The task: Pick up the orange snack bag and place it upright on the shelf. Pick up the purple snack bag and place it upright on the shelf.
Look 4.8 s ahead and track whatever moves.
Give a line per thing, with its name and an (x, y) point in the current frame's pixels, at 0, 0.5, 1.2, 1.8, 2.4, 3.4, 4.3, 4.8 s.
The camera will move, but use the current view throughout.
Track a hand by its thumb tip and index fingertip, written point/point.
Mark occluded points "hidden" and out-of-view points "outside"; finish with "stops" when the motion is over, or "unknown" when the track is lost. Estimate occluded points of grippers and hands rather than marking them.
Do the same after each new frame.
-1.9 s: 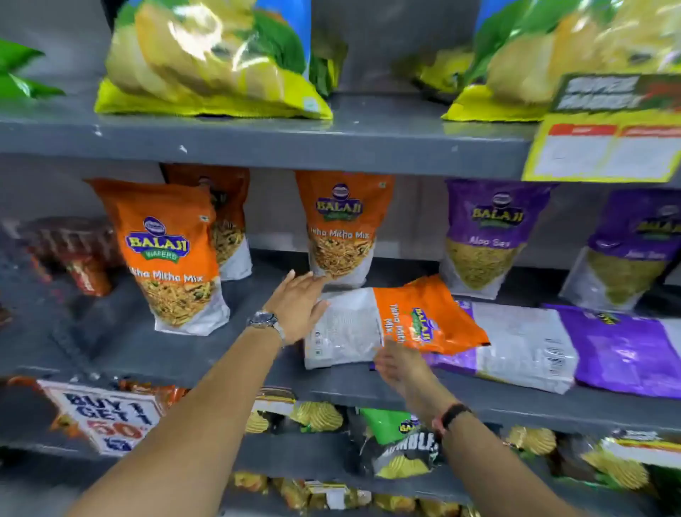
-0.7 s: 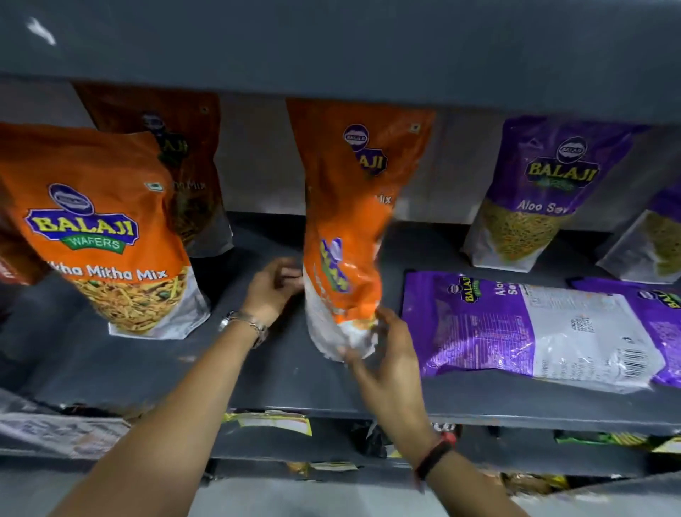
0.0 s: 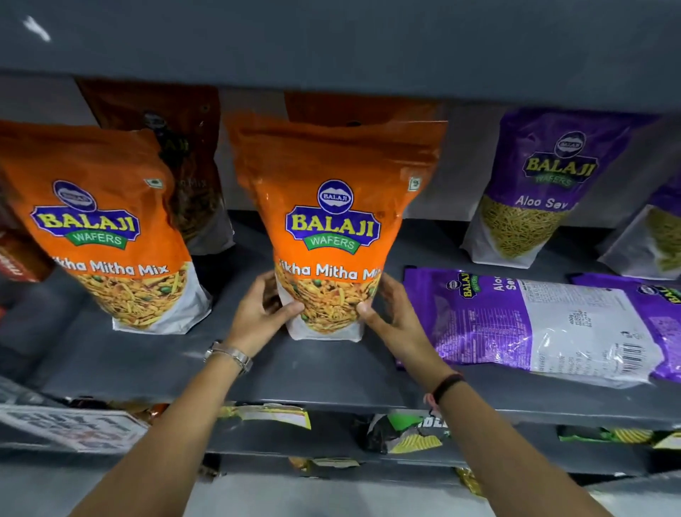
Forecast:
orange Balaji Tikha Mitha Mix bag: (332, 229) outside stops
purple Balaji Aloo Sev bag: (527, 325) (527, 325) (529, 309) (527, 237) (538, 252) (533, 239) stops
purple Balaji Aloo Sev bag: (649, 312) (649, 312) (649, 312) (649, 312) (649, 312) (649, 312) (644, 270) (603, 250)
left hand: (299, 305)/(286, 273) (387, 286)/(367, 273) (514, 326)/(526, 332) (499, 317)/(488, 277) (513, 333)/(483, 294) (635, 308)/(617, 299) outside outside/(637, 292)
right hand: (357, 306)/(366, 276) (477, 272)/(470, 257) (597, 302)/(580, 300) (531, 334)/(531, 284) (595, 293)/(535, 273) (665, 273)/(651, 257) outside outside

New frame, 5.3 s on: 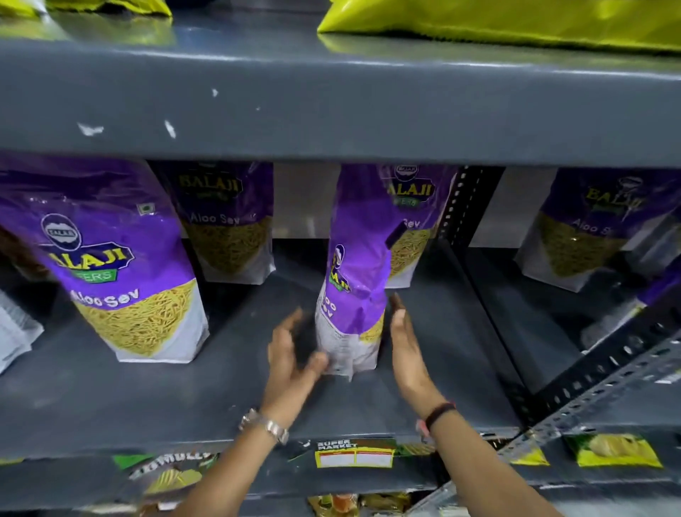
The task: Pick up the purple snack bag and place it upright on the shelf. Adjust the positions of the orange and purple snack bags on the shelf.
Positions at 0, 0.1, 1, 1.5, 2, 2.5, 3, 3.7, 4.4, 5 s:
orange Balaji Tikha Mitha Mix bag: (15, 330) (15, 330) (15, 330) (15, 330) (15, 330) (15, 330) (15, 330) (15, 330) (15, 330) outside
purple Balaji Aloo Sev bag: (106, 261) (106, 261) (106, 261) (106, 261) (106, 261) (130, 266) (212, 285) (213, 286) (233, 290) (233, 290)
purple Balaji Aloo Sev bag: (354, 277) (355, 277) (384, 266) (416, 280) (426, 290) stops
left hand: (333, 352)/(308, 311) (361, 376)/(328, 317) (348, 364)/(329, 334) (377, 386)/(351, 351) (285, 361)/(257, 322) (152, 361)/(120, 312) (192, 383)/(178, 336) (188, 385)/(180, 341) outside outside
right hand: (394, 312)/(385, 295) (385, 308)/(364, 298) (389, 371)/(409, 325) (420, 389)/(437, 344) (362, 399)/(355, 369) (173, 373)/(222, 313) (228, 387)/(252, 341) (222, 400)/(260, 350) (75, 386)/(87, 357) (2, 382)/(43, 333)

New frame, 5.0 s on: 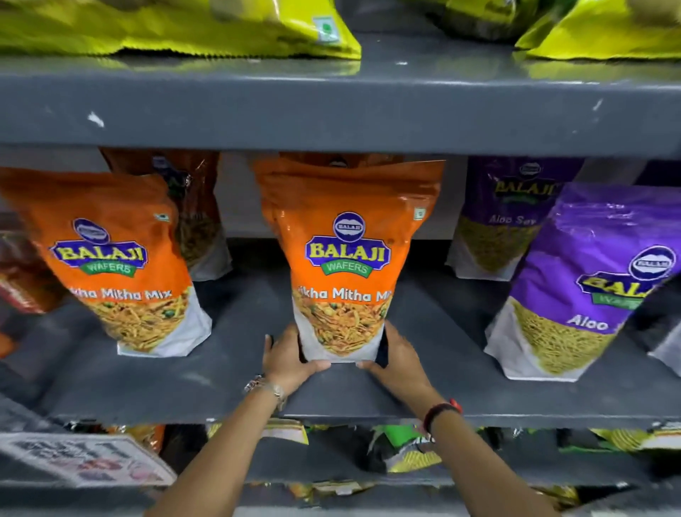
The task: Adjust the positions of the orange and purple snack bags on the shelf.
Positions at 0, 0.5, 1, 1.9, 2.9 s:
orange Balaji Tikha Mitha Mix bag: (345, 258) (353, 269) (351, 271) (368, 272) (368, 272)
orange Balaji Tikha Mitha Mix bag: (115, 263) (115, 263) (115, 263) (115, 263) (132, 276)
left hand: (329, 356)/(303, 318) (324, 375)/(303, 334) (324, 378)/(303, 338) (138, 340)/(73, 311) (148, 376)/(124, 331)
right hand: (355, 360)/(369, 319) (360, 376)/(379, 335) (358, 379)/(380, 337) (190, 364)/(226, 316) (166, 379)/(199, 343)

